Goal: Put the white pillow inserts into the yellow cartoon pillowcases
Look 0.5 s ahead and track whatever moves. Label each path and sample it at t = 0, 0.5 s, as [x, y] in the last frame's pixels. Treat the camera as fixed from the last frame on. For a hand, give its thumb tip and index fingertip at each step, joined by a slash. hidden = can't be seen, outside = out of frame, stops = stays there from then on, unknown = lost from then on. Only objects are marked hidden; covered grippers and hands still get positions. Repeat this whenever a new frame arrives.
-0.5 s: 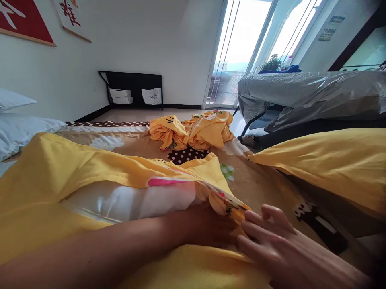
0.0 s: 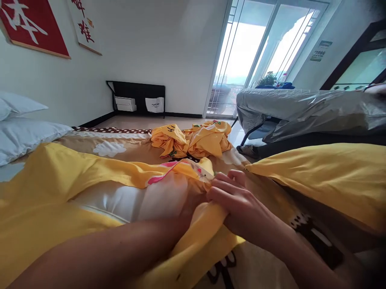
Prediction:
yellow cartoon rabbit pillowcase: [115, 225] [123, 230]
right hand: [217, 197]/[210, 208] [240, 239]/[226, 227]

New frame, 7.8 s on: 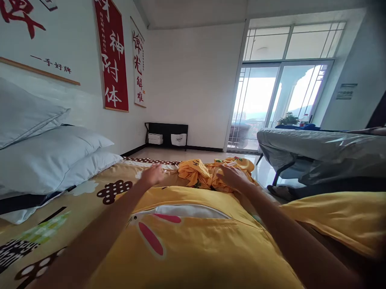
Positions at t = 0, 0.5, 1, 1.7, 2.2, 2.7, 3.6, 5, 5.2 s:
yellow cartoon rabbit pillowcase: [190, 241] [182, 251] [184, 247] [178, 251] [176, 244] [179, 252] [174, 255] [185, 250] [187, 251]
white pillow insert: [190, 213] [185, 219] [187, 216] [181, 219] [179, 213] [183, 219] [180, 216] [188, 217] [190, 216]
left hand: [164, 171]/[162, 167] [173, 200]/[170, 195] [163, 202]/[166, 191] [144, 216]/[152, 209] [117, 208]/[129, 201] [127, 224]/[138, 221] [129, 219]/[129, 216] [118, 232]/[119, 228] [120, 228]/[118, 227]
right hand: [217, 175]/[218, 171] [209, 205]/[208, 198] [223, 208]/[220, 201] [231, 221]/[221, 205] [234, 211]/[226, 194] [232, 224]/[225, 213] [222, 216]/[221, 202] [127, 237]/[124, 237] [126, 236]/[124, 240]

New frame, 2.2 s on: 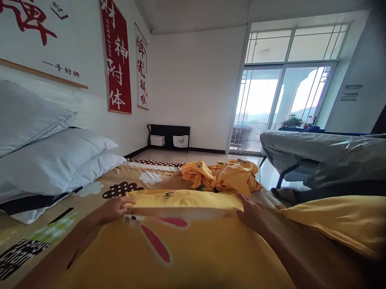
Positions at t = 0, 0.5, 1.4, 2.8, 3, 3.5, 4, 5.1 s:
yellow cartoon rabbit pillowcase: [184, 245] [186, 252] [182, 255] [192, 251] stops
white pillow insert: [186, 214] [190, 220] [187, 217] [195, 218] stops
left hand: [125, 209]/[136, 202] [135, 224]/[145, 222] [136, 219]/[137, 216] [126, 232]/[127, 228] [129, 229]/[127, 227] [130, 226]/[128, 227] [127, 225]/[126, 225] [127, 223]/[124, 226]
right hand: [240, 212]/[231, 195] [238, 225]/[231, 215] [228, 218]/[226, 203] [136, 237]/[132, 237] [135, 236]/[133, 240] [135, 233]/[134, 239] [130, 226]/[131, 230] [137, 224]/[136, 226]

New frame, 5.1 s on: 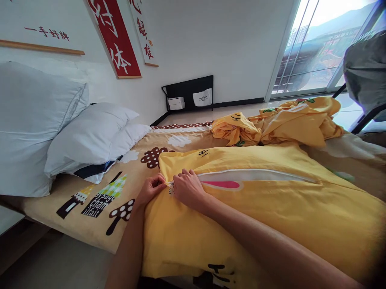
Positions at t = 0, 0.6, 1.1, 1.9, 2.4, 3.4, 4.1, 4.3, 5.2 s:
yellow cartoon rabbit pillowcase: [244, 209] [243, 213] [241, 212] [236, 206] [241, 206] [246, 206] [246, 206] [246, 206] [249, 211]
white pillow insert: [247, 176] [249, 176] [273, 177] hidden hidden hidden hidden hidden hidden
left hand: [167, 184]/[165, 187] [165, 183]/[163, 187] [165, 183]/[162, 187] [224, 186]/[226, 184] [223, 200]/[229, 191] [224, 182]/[225, 188] [246, 182]/[247, 182] [245, 180]/[247, 185] [236, 178]/[231, 177]
right hand: [177, 185]/[176, 187] [194, 178]/[196, 184] [224, 174]/[226, 182] [237, 180]/[239, 184] [259, 179]/[258, 188] [261, 173]/[259, 178] [260, 175]/[256, 179] [251, 176]/[248, 178] [237, 175]/[236, 179]

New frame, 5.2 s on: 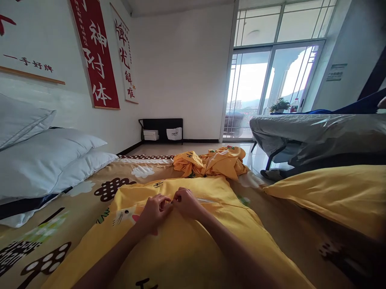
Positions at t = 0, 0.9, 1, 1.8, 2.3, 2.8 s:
left hand: [171, 203]/[171, 204] [167, 198]/[166, 200] [166, 198]/[166, 201] [169, 210]/[177, 207] [216, 223]/[222, 221] [181, 210]/[187, 203]
right hand: [174, 201]/[173, 205] [176, 194]/[175, 197] [179, 195]/[178, 198] [230, 200]/[231, 204] [234, 203]/[233, 207] [224, 203]/[224, 200]

